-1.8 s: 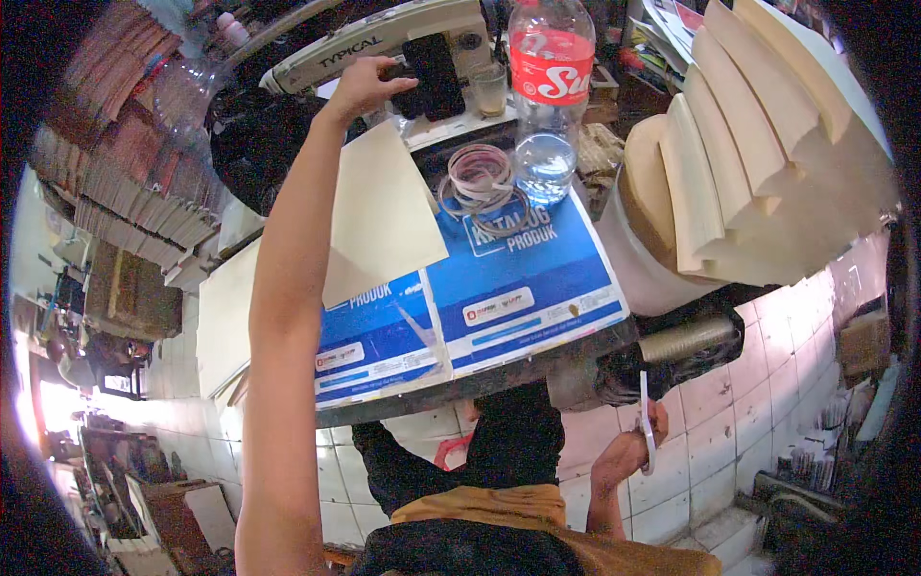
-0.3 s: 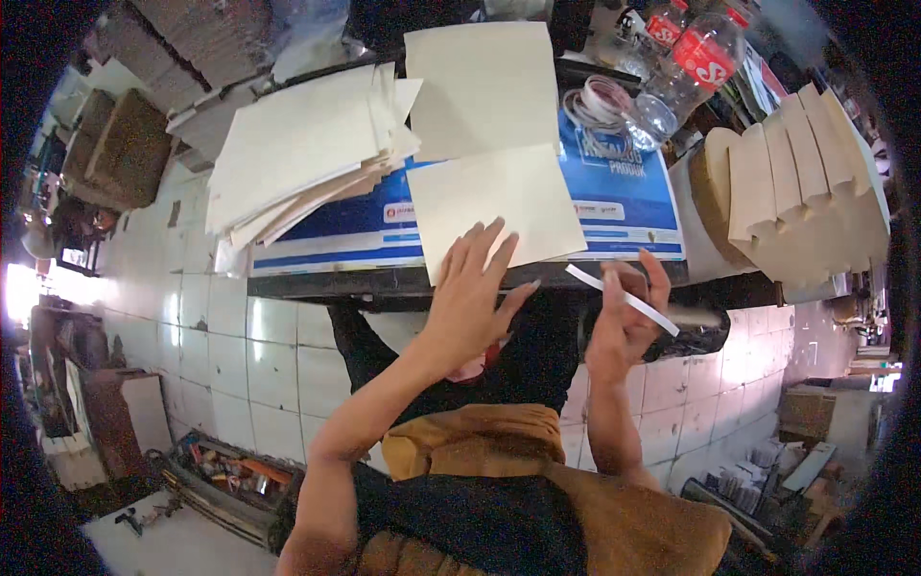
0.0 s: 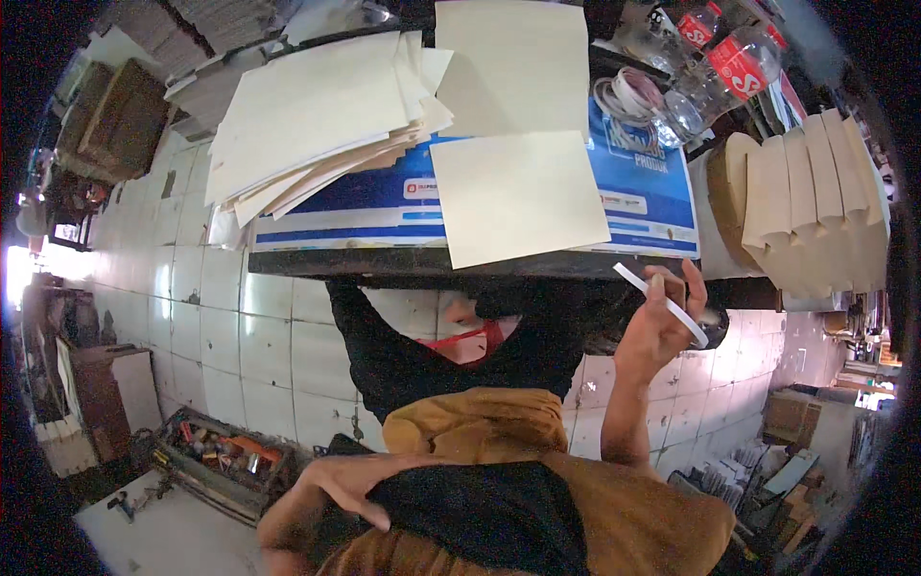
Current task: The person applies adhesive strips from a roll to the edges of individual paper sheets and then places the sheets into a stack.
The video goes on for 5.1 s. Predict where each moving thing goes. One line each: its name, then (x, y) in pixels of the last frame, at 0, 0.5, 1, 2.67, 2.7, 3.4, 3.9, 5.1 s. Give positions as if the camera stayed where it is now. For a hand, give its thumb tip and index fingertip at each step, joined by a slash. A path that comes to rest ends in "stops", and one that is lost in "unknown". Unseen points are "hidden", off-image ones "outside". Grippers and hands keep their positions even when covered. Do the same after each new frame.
white adhesive tape roll: (676, 312) (642, 315) (658, 330) (547, 274) (547, 274) (558, 263) (646, 225) (642, 288)
cream paper sheet: (518, 196) (518, 196) (518, 196) (517, 199) (517, 199) (514, 195) (507, 192) (490, 188)
left hand: (389, 521)/(444, 459) (480, 515)/(536, 442) outside/(571, 535) (457, 286)/(437, 255) (456, 286)/(437, 257) (459, 287)/(455, 265) (458, 290)/(450, 266) (537, 247)/(537, 205)
right hand: (656, 282)/(684, 259) (610, 286)/(638, 262) (640, 305)/(663, 288) (482, 251)/(500, 210) (482, 251)/(500, 210) (491, 255)/(509, 214) (602, 213)/(617, 195) (603, 261)/(620, 243)

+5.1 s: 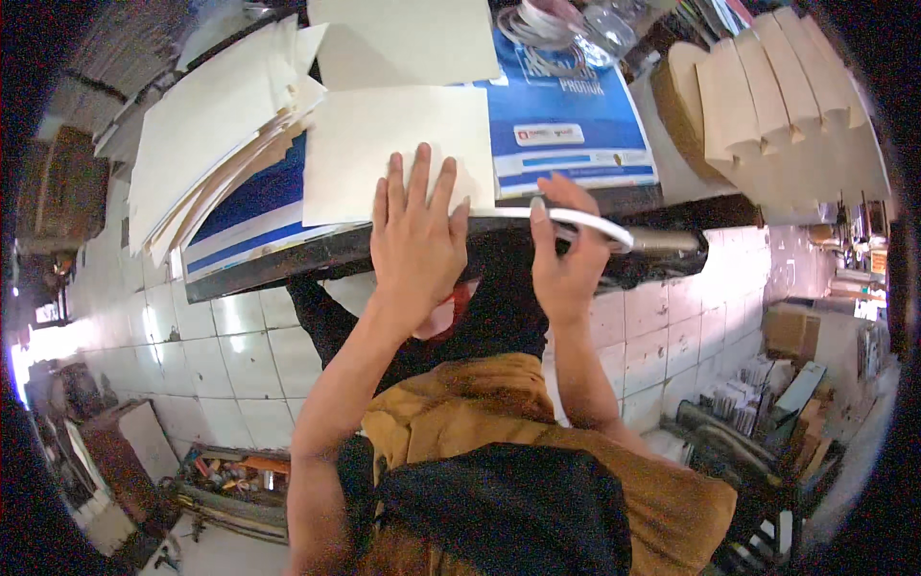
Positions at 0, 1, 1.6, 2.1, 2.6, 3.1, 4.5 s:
white adhesive tape roll: (587, 228) (630, 178) (636, 190) (536, 220) (457, 218) (461, 215) (596, 199)
cream paper sheet: (399, 154) (466, 171) (206, 113) stops
cream paper sheet: (406, 36) (406, 36) (397, 17) (431, 149) stops
left hand: (460, 206)/(449, 160) (411, 244)/(419, 182) (488, 90)/(467, 37) (431, 252)/(383, 198) (387, 280)/(328, 246) (391, 275)/(336, 239) unknown
right hand: (535, 206)/(551, 182) (587, 135)/(596, 131) (586, 149)/(602, 143) (463, 204)/(477, 182) (391, 220)/(389, 195) (402, 221)/(395, 182) (544, 179)/(550, 156)

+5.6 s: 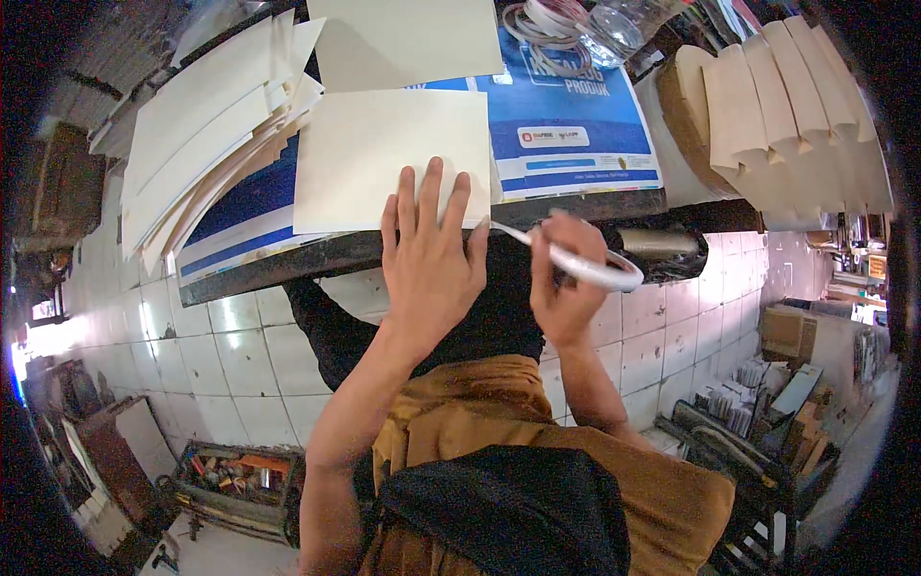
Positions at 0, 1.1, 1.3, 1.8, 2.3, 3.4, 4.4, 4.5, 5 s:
white adhesive tape roll: (594, 268) (604, 280) (634, 281) (466, 215) (469, 220) (477, 221) (605, 174) (604, 176) (586, 184)
cream paper sheet: (394, 161) (213, 119) stops
cream paper sheet: (407, 36) (390, 18) (419, 88) (422, 151) (419, 151) (420, 150) (426, 154) (426, 154) (418, 150)
left hand: (478, 227)/(462, 177) (441, 82)/(422, 37) (474, 181)/(438, 126) (375, 265)/(330, 216) (377, 263)/(342, 223) (377, 260)/(365, 236) (369, 261)/(360, 242) (370, 260)/(361, 241) (353, 248)/(330, 229)
right hand: (538, 235)/(550, 217) (585, 263)/(596, 237) (597, 261)/(623, 236) (389, 221)/(400, 178) (401, 213)/(407, 172) (405, 215)/(416, 170) (551, 175)/(562, 151) (551, 176)/(559, 152) (534, 187)/(539, 175)

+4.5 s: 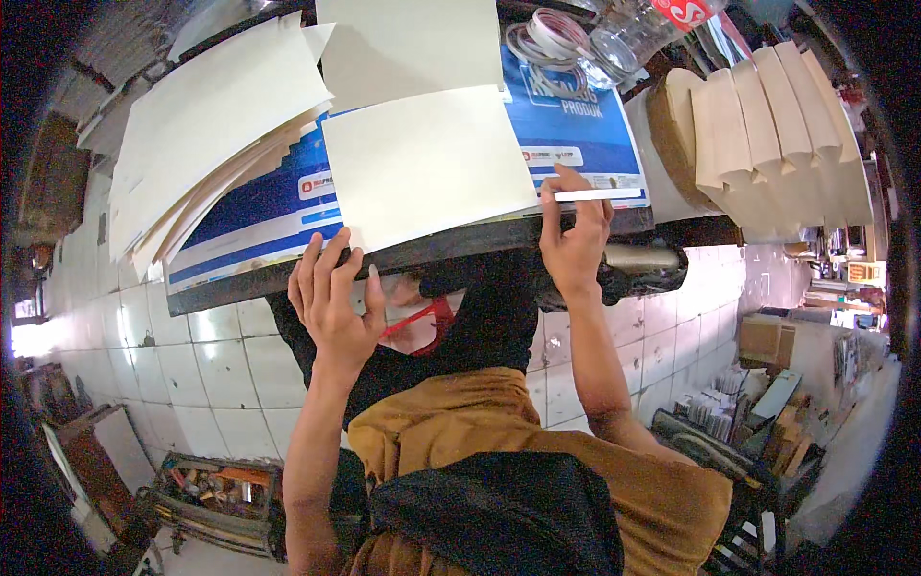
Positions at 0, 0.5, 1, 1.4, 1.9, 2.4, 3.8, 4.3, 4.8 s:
white adhesive tape roll: (597, 194) (580, 202) (590, 243) (585, 286) (644, 305) (634, 299) (455, 221) (454, 230) (576, 229)
cream paper sheet: (427, 167) (420, 162) (395, 169) (392, 167) (82, 201) (215, 115) stops
cream paper sheet: (412, 43) (412, 43) (412, 43) (412, 43) (412, 43) (416, 26) (425, 169) (424, 171) (422, 178)
left hand: (366, 272)/(358, 253) (351, 260)/(328, 239) (474, 236)/(449, 185) (477, 237)/(447, 182) (219, 246)/(206, 188) (514, 113)/(508, 53) (367, 288)/(337, 240) (376, 298)/(347, 260) (378, 297)/(354, 264)
right hand: (547, 193)/(555, 170) (530, 204)/(535, 192) (534, 238)/(550, 213) (517, 275)/(526, 266) (613, 280)/(628, 273) (602, 280)/(620, 268) (394, 234)/(394, 199) (395, 241)/(396, 201) (531, 213)/(545, 182)

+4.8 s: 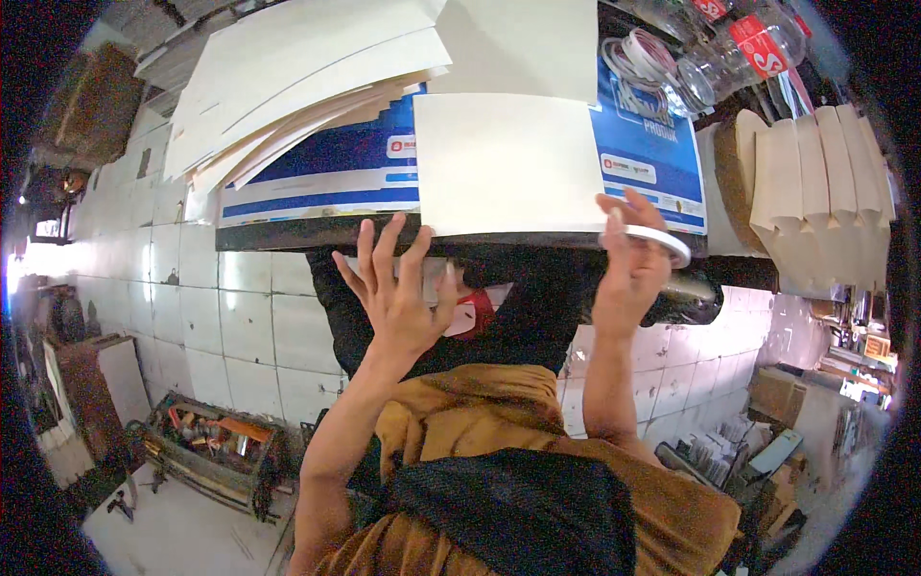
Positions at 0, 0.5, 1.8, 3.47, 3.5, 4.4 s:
white adhesive tape roll: (648, 240) (654, 241) (638, 269) (665, 326) (665, 315) (544, 232)
cream paper sheet: (508, 163) (507, 167) (469, 159) (316, 51) stops
cream paper sheet: (518, 40) (518, 40) (518, 40) (518, 141) (518, 153) (521, 159)
left hand: (443, 270)/(427, 232) (440, 270)/(418, 230) (538, 236)/(532, 181) (550, 225)/(529, 158) (550, 243)/(529, 175) (441, 261)/(426, 208)
right hand: (610, 216)/(626, 191) (607, 216)/(619, 198) (587, 243)/(605, 224) (630, 290)/(644, 287) (621, 279)/(637, 275) (479, 219)/(483, 187)

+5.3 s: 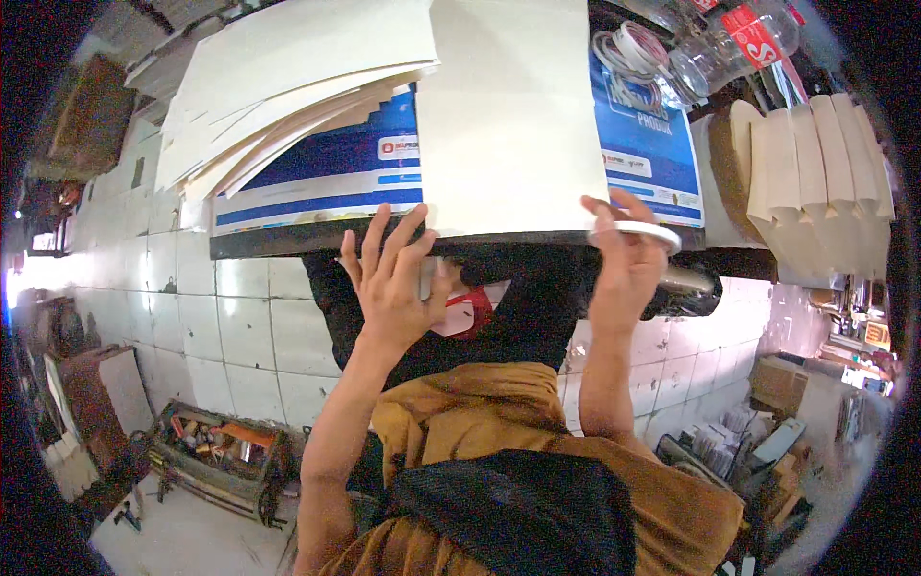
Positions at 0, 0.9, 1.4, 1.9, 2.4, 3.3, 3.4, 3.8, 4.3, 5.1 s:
white adhesive tape roll: (639, 235) (650, 238) (634, 256) (622, 314) (679, 339) (655, 273) (614, 247) (528, 207) (536, 210) (672, 200)
cream paper sheet: (511, 163) (507, 164) (459, 142) (459, 146) (146, 94) (302, 65) stops
cream paper sheet: (508, 46) (508, 46) (508, 46) (508, 46) (508, 46) (497, 134) stops
left hand: (438, 262)/(429, 240) (427, 264)/(423, 234) (523, 231)/(523, 181) (528, 237)/(525, 179) (189, 272)/(128, 238) (514, 230)/(499, 169) (474, 229)/(453, 172) (420, 252)/(415, 192) (429, 258)/(401, 207) (454, 259)/(426, 208)
right hand: (597, 212)/(610, 189) (605, 215)/(611, 200) (582, 238)/(597, 222) (569, 281)/(572, 271) (659, 298)/(674, 292) (603, 236)/(624, 220) (551, 214)/(563, 204) (459, 197)/(463, 159) (466, 195)/(470, 158) (633, 176)/(639, 157)

